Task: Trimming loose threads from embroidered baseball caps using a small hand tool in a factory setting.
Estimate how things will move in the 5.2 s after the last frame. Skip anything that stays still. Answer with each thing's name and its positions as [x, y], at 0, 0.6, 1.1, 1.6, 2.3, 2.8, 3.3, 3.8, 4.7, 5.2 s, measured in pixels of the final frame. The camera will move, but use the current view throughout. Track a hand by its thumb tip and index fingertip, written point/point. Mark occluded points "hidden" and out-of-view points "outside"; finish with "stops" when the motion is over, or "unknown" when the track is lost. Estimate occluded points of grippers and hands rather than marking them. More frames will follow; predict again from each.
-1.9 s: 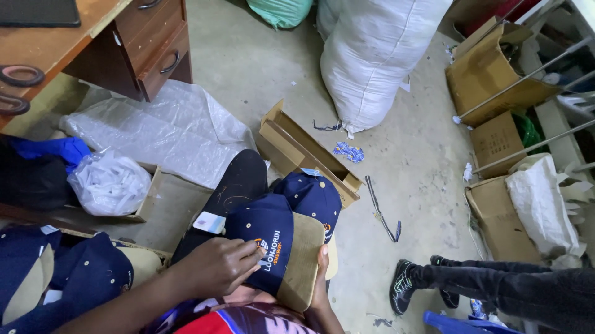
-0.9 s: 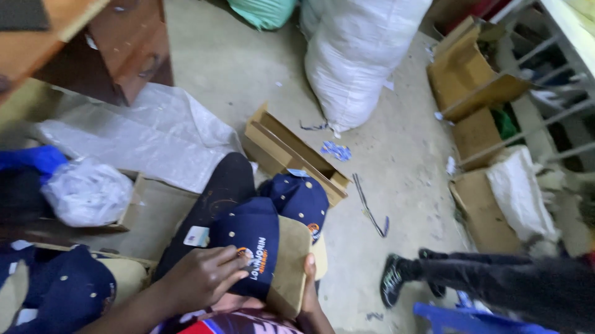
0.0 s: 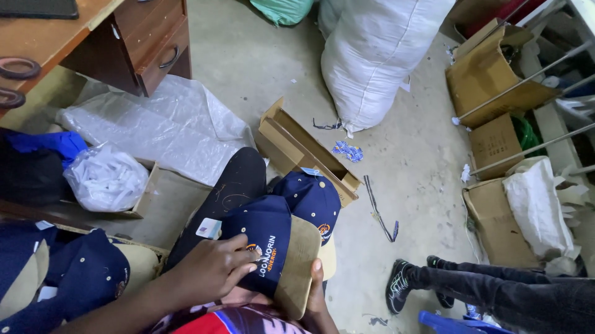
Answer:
left hand: [255, 266]/[257, 262] [254, 263]/[262, 252] [255, 267]/[261, 253] [257, 269]/[259, 254] [254, 269]/[261, 251] [254, 270]/[259, 250] [251, 268]/[256, 254] [251, 270]/[258, 251] stops
right hand: [320, 259]/[277, 244] [323, 260]/[283, 244] [326, 261]/[278, 246] [323, 266]/[277, 249] [322, 264]/[274, 248] [319, 271]/[274, 251] [316, 271]/[278, 251] [319, 272]/[269, 267] [318, 276]/[268, 260] [320, 273]/[270, 260]

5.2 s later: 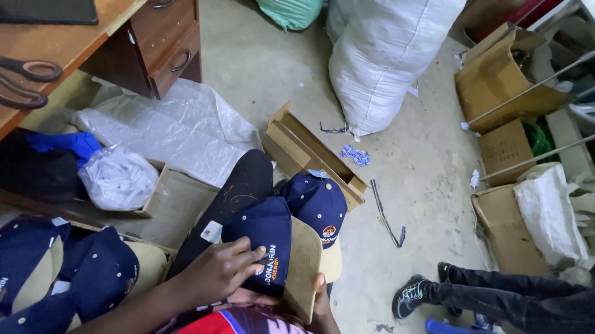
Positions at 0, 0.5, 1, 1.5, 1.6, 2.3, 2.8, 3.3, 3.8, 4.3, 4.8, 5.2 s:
navy embroidered cap with tan brim: [271, 254] [273, 254] [270, 255] [271, 253] [272, 253] [272, 254] [271, 253] [270, 252] [268, 242] stops
right hand: [324, 274]/[275, 260] [323, 275]/[282, 251] [315, 278]/[282, 252] [313, 279]/[289, 255] [314, 278]/[288, 253] [316, 280]/[286, 250] [315, 281]/[290, 249] [320, 272]/[282, 251] [315, 257]/[286, 245] [315, 255]/[280, 246] stops

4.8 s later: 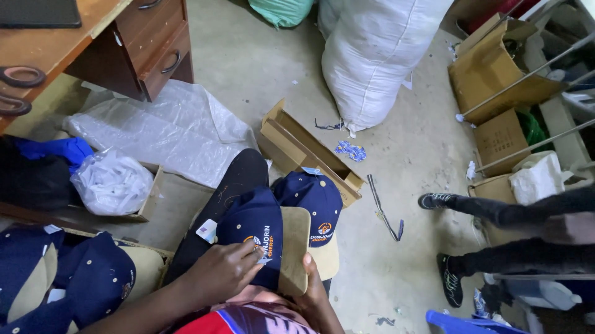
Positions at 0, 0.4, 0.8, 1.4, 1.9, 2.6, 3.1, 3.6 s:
purple thread snips: [259, 261] [256, 255] [249, 261] [244, 260] [241, 262] [238, 219] [238, 222] [239, 225]
left hand: [261, 265]/[263, 253] [259, 259]/[264, 252] [258, 262]/[260, 251] [256, 264]/[259, 255] [251, 264]/[255, 256] [254, 211]/[272, 199] [241, 289]/[269, 285] [252, 231]/[263, 213]
right hand: [307, 252]/[276, 244] [308, 253]/[276, 245] [305, 257]/[275, 242] [302, 260]/[275, 244] [297, 260]/[272, 244] [309, 256]/[274, 245] [310, 267]/[289, 252] [322, 247]/[279, 237]

